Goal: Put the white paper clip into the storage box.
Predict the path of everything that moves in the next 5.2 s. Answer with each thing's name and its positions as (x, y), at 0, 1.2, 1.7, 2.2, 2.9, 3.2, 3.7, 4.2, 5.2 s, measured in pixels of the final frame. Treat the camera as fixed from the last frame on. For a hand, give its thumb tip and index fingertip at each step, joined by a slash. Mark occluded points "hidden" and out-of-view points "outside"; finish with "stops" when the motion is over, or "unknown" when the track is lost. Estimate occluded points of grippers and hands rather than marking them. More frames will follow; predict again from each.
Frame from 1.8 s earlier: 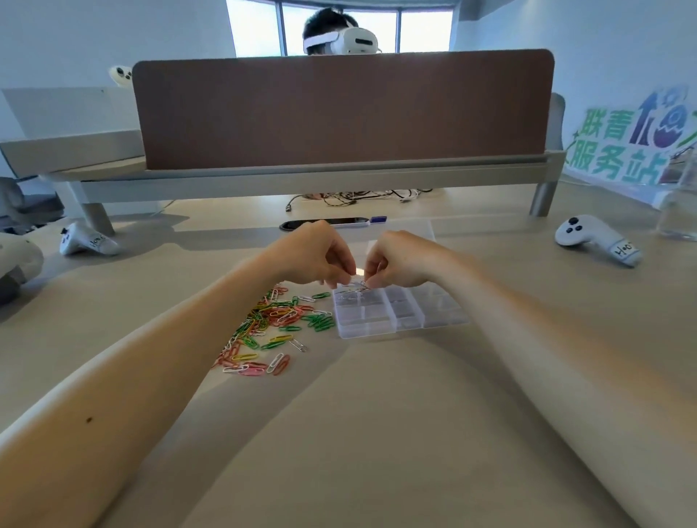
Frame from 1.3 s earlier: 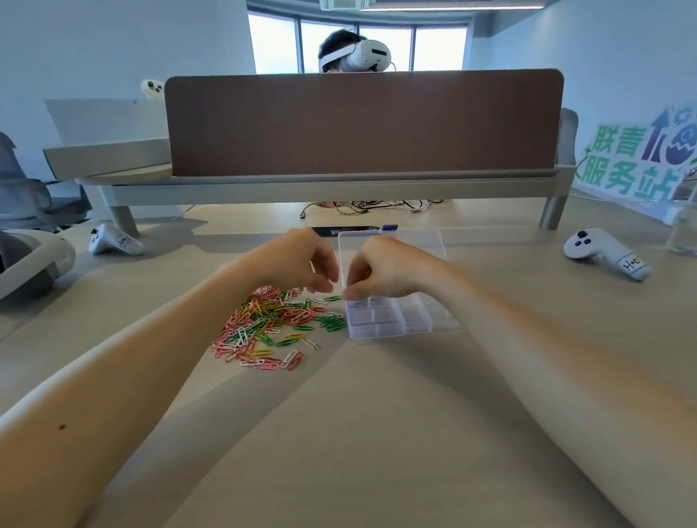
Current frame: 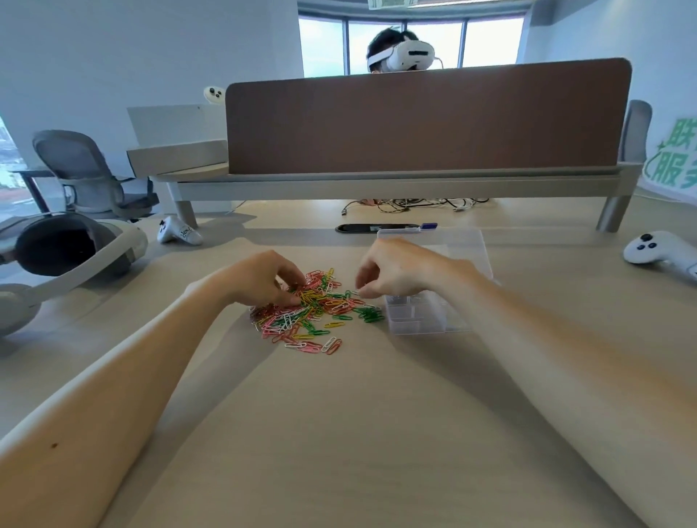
silver paper clips: hidden hidden hidden (310, 300) (307, 311) (297, 296) (293, 311) (296, 302) (307, 297)
silver paper clips: hidden hidden (323, 302) (315, 301) (322, 306) (318, 310) stops
left hand: (298, 303)/(308, 283) (289, 323)/(304, 304) (303, 314)/(308, 311) (308, 298)/(310, 300) (309, 310)/(311, 310) (296, 296)/(299, 295) (290, 309)/(295, 305) (288, 302)/(295, 300) (298, 296)/(307, 292)
right hand: (356, 292)/(354, 287) (302, 320)/(295, 309) (319, 297)/(319, 296) (314, 300)/(310, 293) (318, 302)/(321, 299) (314, 306)/(319, 302) (314, 301)/(317, 298) (311, 312)/(315, 305) (314, 308)/(315, 308)

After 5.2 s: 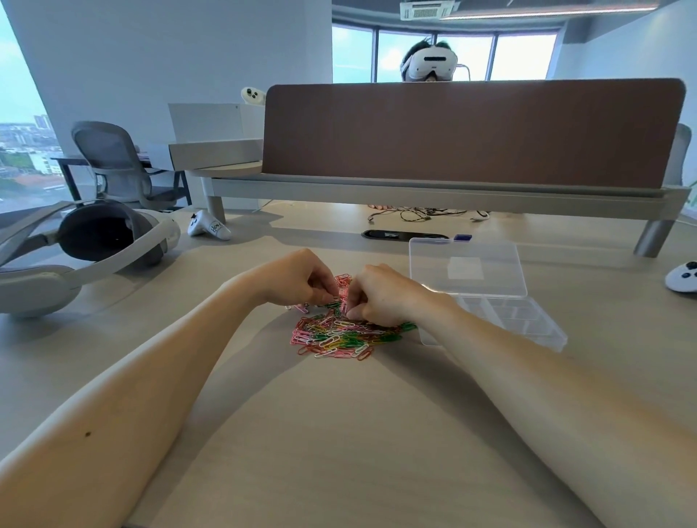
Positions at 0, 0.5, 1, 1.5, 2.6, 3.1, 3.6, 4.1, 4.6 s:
silver paper clips: (338, 299) (348, 293) (420, 281) (433, 306) hidden hidden hidden hidden hidden
silver paper clips: (347, 317) (358, 293) (430, 285) (442, 307) hidden hidden hidden hidden hidden
left hand: (329, 298)/(338, 295) (342, 293)/(351, 292) (411, 279)/(415, 277) (419, 281)/(429, 278) (324, 310)/(330, 306) (308, 318)/(316, 310) (300, 327)/(302, 325) (304, 318)/(310, 313) (302, 326)/(305, 327)
right hand: (345, 311)/(345, 311) (361, 290)/(362, 298) (437, 283)/(435, 290) (444, 284)/(434, 282) (358, 305)/(350, 302) (352, 304)/(345, 301) (330, 325)/(331, 320) (339, 309)/(337, 308) (341, 307)/(339, 308)

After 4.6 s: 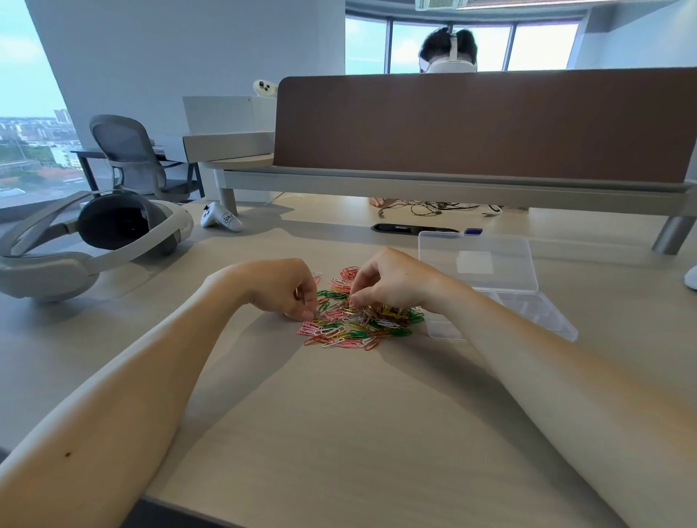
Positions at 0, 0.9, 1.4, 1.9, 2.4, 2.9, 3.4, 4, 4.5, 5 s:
silver paper clips: (311, 318) (324, 307) (316, 310) (316, 314) (320, 308) (324, 307) (406, 280) (444, 290) (443, 298) hidden
silver paper clips: (351, 305) (348, 322) (345, 329) (349, 329) (349, 331) (350, 322) (432, 273) (458, 288) (453, 300) hidden
left hand: (310, 316)/(313, 317) (318, 307)/(321, 304) (309, 311)/(317, 308) (311, 313)/(314, 315) (316, 307)/(318, 309) (321, 305)/(323, 308) (398, 277)/(400, 282) (443, 282)/(448, 282) (448, 278)/(460, 273) (362, 301)/(359, 297)
right hand: (349, 298)/(346, 299) (350, 319)/(348, 317) (341, 327)/(347, 323) (346, 327)/(355, 326) (345, 331)/(347, 328) (349, 317)/(352, 319) (434, 271)/(438, 272) (463, 288)/(456, 281) (466, 278)/(458, 276) (394, 295)/(393, 291)

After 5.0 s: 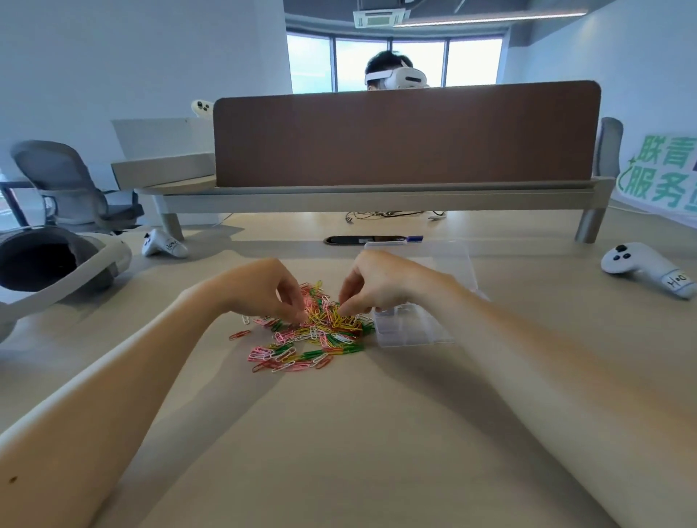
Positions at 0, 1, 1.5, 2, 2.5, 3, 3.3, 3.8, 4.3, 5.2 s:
silver paper clips: hidden hidden (288, 323) (285, 335) (276, 322) (279, 332) (280, 339) (274, 323) (269, 331) (273, 331)
silver paper clips: hidden hidden (323, 317) (317, 312) (312, 317) (291, 337) (292, 338) (294, 313) (297, 320) (297, 331)
left hand: (309, 320)/(307, 316) (298, 336)/(293, 334) (286, 320)/(288, 319) (286, 334)/(287, 334) (274, 324)/(280, 322) (274, 332)/(284, 327) (275, 338)/(284, 333) (275, 322)/(277, 319) (263, 337)/(275, 330) (271, 331)/(276, 327)
right hand: (340, 310)/(339, 306) (314, 326)/(317, 322) (319, 312)/(324, 317) (312, 306)/(314, 312) (310, 312)/(305, 312) (286, 335)/(289, 329) (289, 334)/(290, 331) (290, 310)/(294, 311) (294, 316)/(294, 315) (297, 329)/(286, 326)

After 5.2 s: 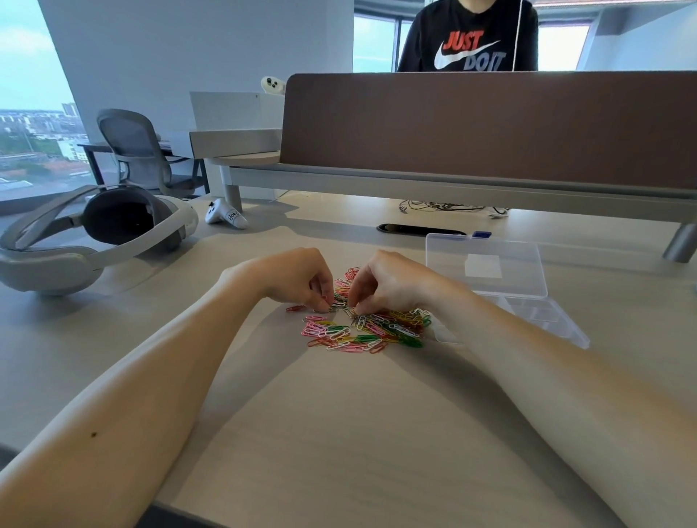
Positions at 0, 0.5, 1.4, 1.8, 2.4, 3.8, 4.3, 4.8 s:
silver paper clips: (330, 309) (331, 312) (431, 282) (447, 300) hidden hidden hidden hidden
silver paper clips: (354, 312) (353, 323) (440, 281) (458, 301) hidden hidden hidden hidden
left hand: (328, 309)/(333, 305) (330, 308)/(328, 309) (428, 279)/(430, 276) (443, 283)/(456, 279) (335, 305)/(343, 296) (304, 304)/(309, 302) (302, 296)/(312, 298) (312, 310)/(310, 306)
right hand: (354, 310)/(344, 306) (351, 318)/(349, 319) (451, 282)/(444, 277) (469, 289)/(458, 281) (373, 295)/(373, 290) (331, 307)/(331, 300) (335, 306)/(339, 305) (334, 302)/(333, 297)

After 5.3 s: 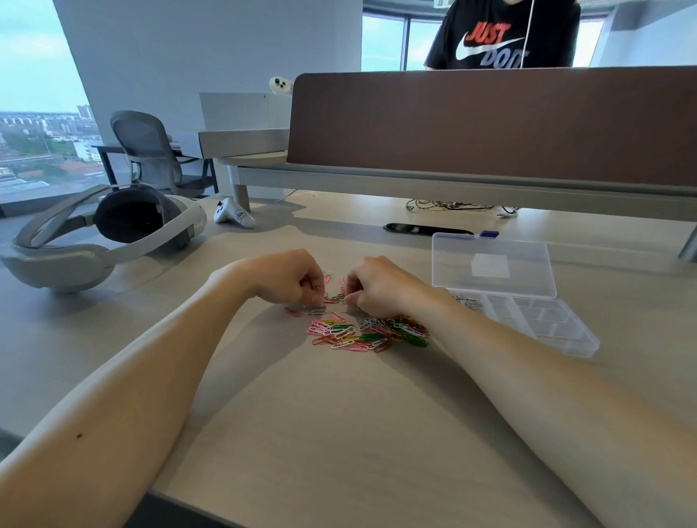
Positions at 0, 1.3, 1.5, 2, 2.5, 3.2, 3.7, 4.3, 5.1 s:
silver paper clip: (321, 304) (446, 274) (458, 292) (457, 300) hidden hidden hidden hidden hidden
silver paper clip: (346, 302) (454, 275) (467, 285) (470, 302) hidden hidden hidden hidden hidden
white paper clip: hidden hidden hidden hidden hidden hidden (420, 334) (420, 301) (423, 291)
left hand: (320, 301)/(320, 304) (442, 270)/(438, 272) (457, 283)/(455, 282) (451, 279)/(450, 275) (403, 315)/(406, 311) (406, 324)/(403, 313) (392, 323)/(391, 320) (380, 300)/(389, 300) (352, 311)/(349, 314)
right hand: (345, 297)/(345, 299) (456, 272)/(457, 278) (472, 278)/(469, 280) (475, 283)/(470, 282) (446, 294)/(444, 293) (431, 287)/(431, 289) (416, 330)/(424, 327) (418, 294)/(420, 298) (426, 288)/(425, 294)

